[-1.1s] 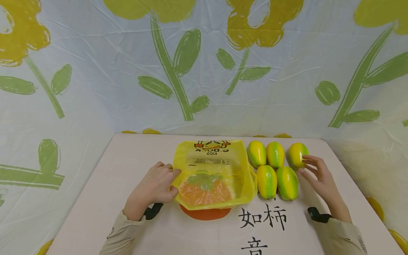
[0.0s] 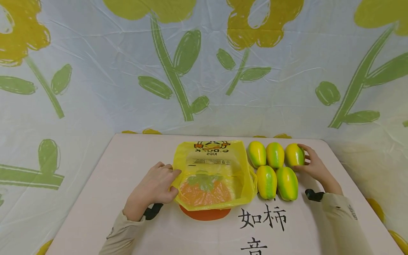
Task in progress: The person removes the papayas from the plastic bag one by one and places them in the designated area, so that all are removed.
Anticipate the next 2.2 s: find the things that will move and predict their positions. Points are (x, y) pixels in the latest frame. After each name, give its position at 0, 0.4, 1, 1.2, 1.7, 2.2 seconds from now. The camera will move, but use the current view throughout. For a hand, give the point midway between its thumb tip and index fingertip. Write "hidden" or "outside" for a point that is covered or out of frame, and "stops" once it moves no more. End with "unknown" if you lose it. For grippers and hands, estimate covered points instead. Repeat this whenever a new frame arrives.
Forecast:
right hand: (297, 157) (297, 157) (297, 156) (297, 156) (303, 150) (303, 143)

